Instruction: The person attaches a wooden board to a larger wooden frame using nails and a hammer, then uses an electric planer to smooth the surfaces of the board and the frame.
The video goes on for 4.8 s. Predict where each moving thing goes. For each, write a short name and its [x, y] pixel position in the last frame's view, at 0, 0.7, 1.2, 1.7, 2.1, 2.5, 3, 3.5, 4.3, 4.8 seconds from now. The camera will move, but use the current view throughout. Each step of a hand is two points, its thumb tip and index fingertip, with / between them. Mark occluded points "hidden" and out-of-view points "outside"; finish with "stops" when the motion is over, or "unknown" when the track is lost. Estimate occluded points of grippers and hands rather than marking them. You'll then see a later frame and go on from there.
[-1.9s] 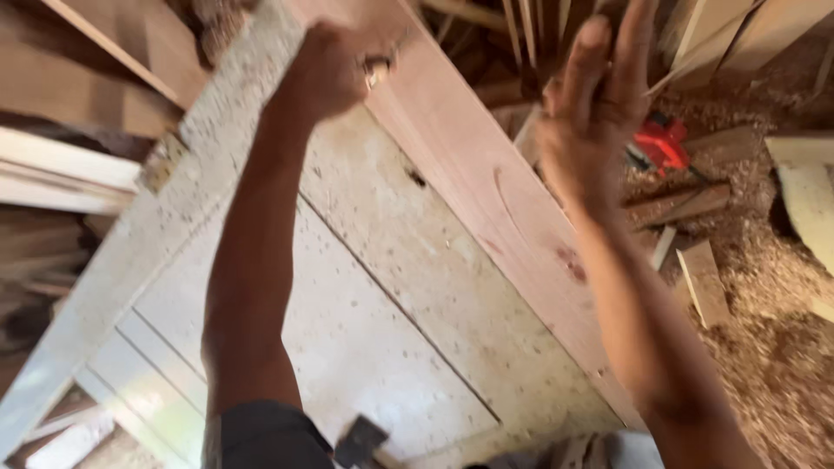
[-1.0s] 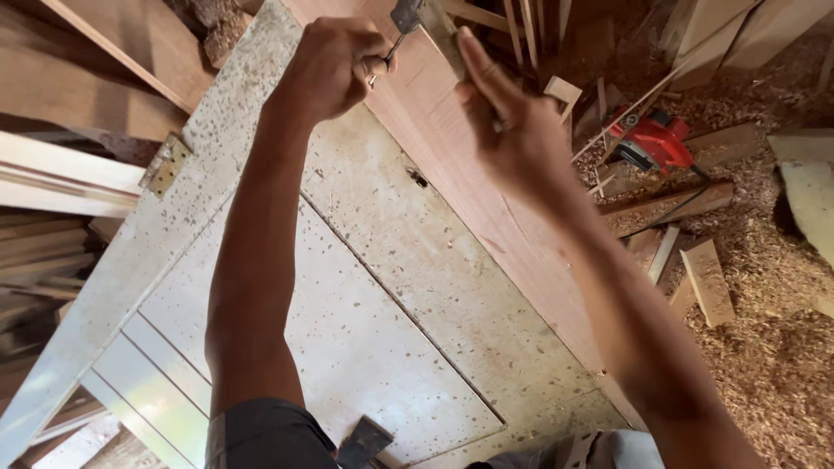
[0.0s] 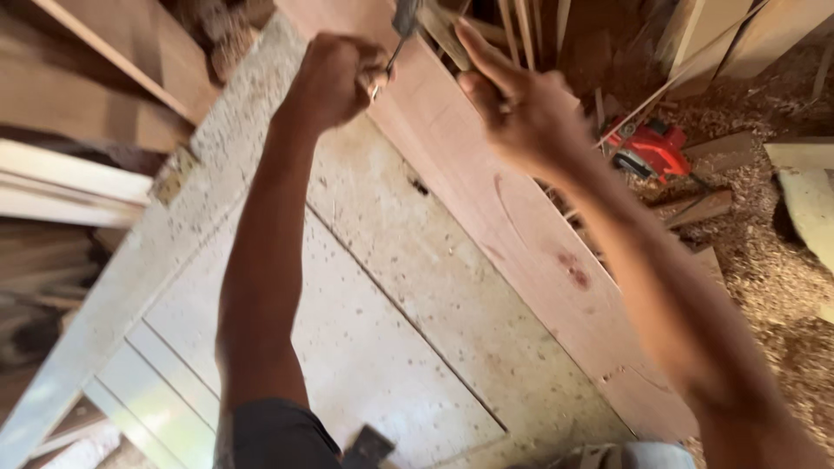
claw hammer with wooden handle: [440, 31] [514, 29] [477, 66] [446, 98] [353, 79] [362, 95] [547, 243] [583, 204] [411, 34] [504, 25]
long metal nail: [392, 60] [387, 55] [385, 55] [305, 17] [265, 134] [275, 129] [277, 105] [354, 40] [375, 48] [369, 47]
left hand: [377, 67]/[383, 65] [377, 66]/[382, 72] [378, 72]/[379, 62] [298, 26]/[314, 37] [286, 141]/[299, 135] [291, 137]/[297, 129] [289, 103]/[296, 92] [351, 48]/[358, 60] [356, 57]/[366, 60] [353, 61]/[354, 59]
right hand: [484, 67]/[473, 36] [494, 61]/[490, 11] [478, 94]/[472, 45] [463, 157]/[467, 106] [404, 123]/[376, 89] [396, 124]/[377, 85] [543, 289]/[549, 288] [581, 262]/[588, 259] [449, 66]/[460, 4] [491, 88]/[521, 20]

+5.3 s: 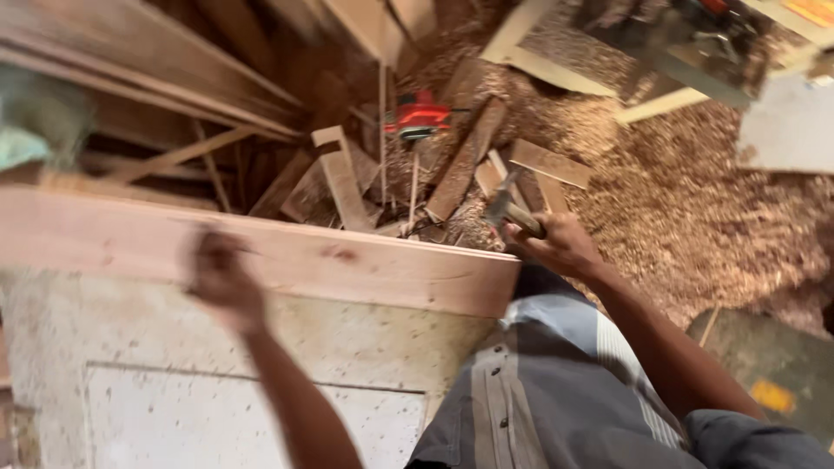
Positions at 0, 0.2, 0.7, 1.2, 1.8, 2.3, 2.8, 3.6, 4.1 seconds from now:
claw hammer with wooden handle: [519, 215] [601, 211] [749, 166] [723, 93] [678, 84] hidden hidden hidden hidden
red electric planer: [417, 117] [417, 117] [417, 117] [417, 117] [417, 117] [417, 117] [434, 103] [478, 216] [463, 202]
thin short wooden strip: hidden hidden hidden hidden hidden hidden [417, 93] [470, 187] [451, 185]
left hand: [228, 242]/[233, 242] [481, 248]/[480, 234] [658, 258]/[636, 240] [480, 350]/[472, 348] [489, 336]/[485, 331] [448, 259]/[452, 250] [433, 262]/[434, 255] [431, 203]/[444, 202] [413, 201]/[412, 196]
right hand: [509, 229]/[514, 230] [567, 233]/[549, 233] [701, 182]/[687, 187] [710, 102]/[716, 94] [682, 76]/[677, 72] [453, 88]/[455, 78] [429, 111]/[437, 97] [468, 215]/[471, 216] [461, 214]/[466, 212]

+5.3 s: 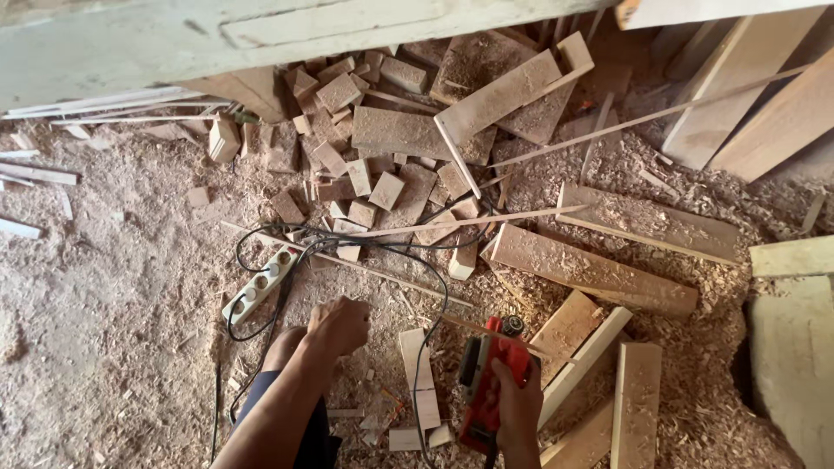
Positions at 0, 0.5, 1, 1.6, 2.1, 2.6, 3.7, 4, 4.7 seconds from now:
red electric planer: [495, 384] [496, 404] [511, 432] outside outside hidden hidden hidden hidden
thin short wooden strip: [493, 334] [527, 376] [535, 413] [562, 461] outside outside outside stops
left hand: [361, 323]/[362, 326] [346, 328]/[349, 327] [364, 337]/[368, 337] [417, 332]/[412, 329] [337, 445]/[349, 424] unknown
right hand: [498, 360]/[513, 351] [504, 379]/[520, 374] [511, 411]/[534, 408] [535, 451]/[559, 453] outside unknown

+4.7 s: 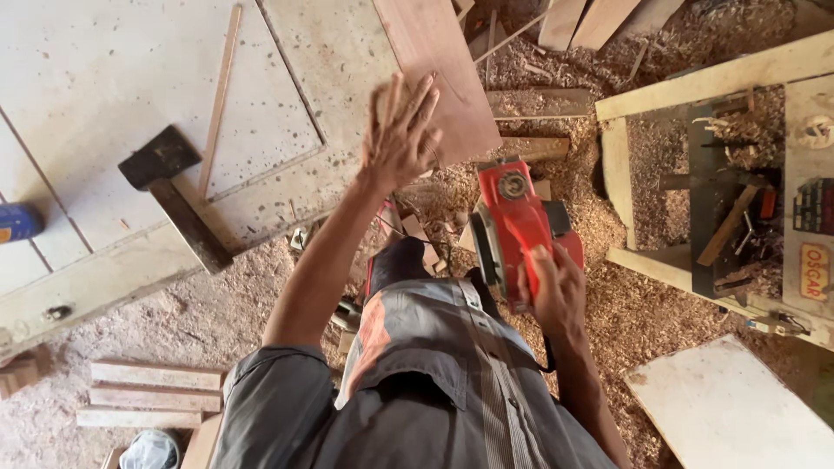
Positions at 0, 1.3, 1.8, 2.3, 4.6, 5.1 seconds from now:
red electric planer: [519, 232] [435, 125] [392, 38] outside outside outside
left hand: [441, 129]/[437, 87] [339, 169]/[339, 127] [331, 159]/[340, 121] [336, 158]/[334, 118] [372, 167]/[362, 152] [347, 155]/[342, 132]
right hand: [541, 250]/[524, 259] [446, 141]/[436, 153] [399, 33]/[390, 53] outside outside outside

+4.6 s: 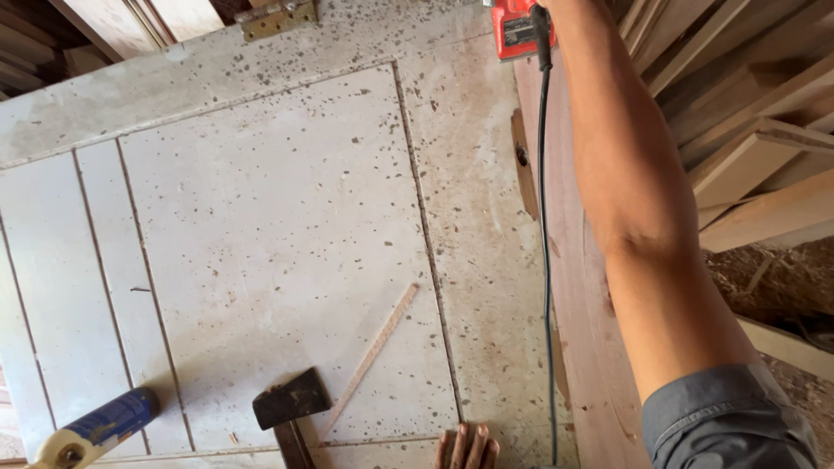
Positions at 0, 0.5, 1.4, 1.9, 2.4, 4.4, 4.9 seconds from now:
red electric planer: [519, 20] [520, 35] outside outside outside hidden hidden
left hand: [495, 455]/[491, 442] [480, 454]/[481, 430] [477, 465]/[489, 450] [472, 456]/[494, 448] [482, 452]/[489, 439] [503, 451]/[510, 426] [516, 461]/[507, 427]
right hand: outside [560, 5]/[558, 26] outside outside outside unknown

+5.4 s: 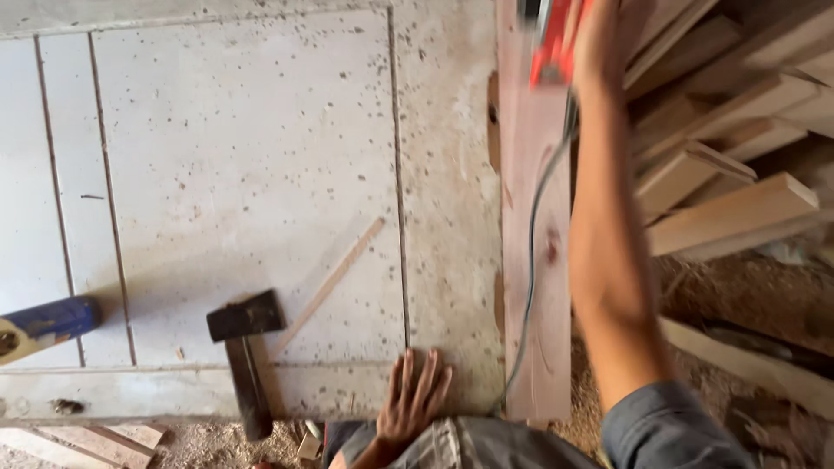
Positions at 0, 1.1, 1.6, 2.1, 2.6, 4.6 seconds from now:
red electric planer: [554, 29] outside outside [515, 365] [503, 233] [487, 14]
left hand: [434, 390]/[445, 366] [397, 414]/[431, 391] [381, 404]/[415, 378] [388, 403]/[414, 384] [401, 399]/[413, 383] [400, 398]/[411, 379]
right hand: outside/[588, 0] outside outside [526, 387]/[507, 383] [520, 229]/[490, 211] outside

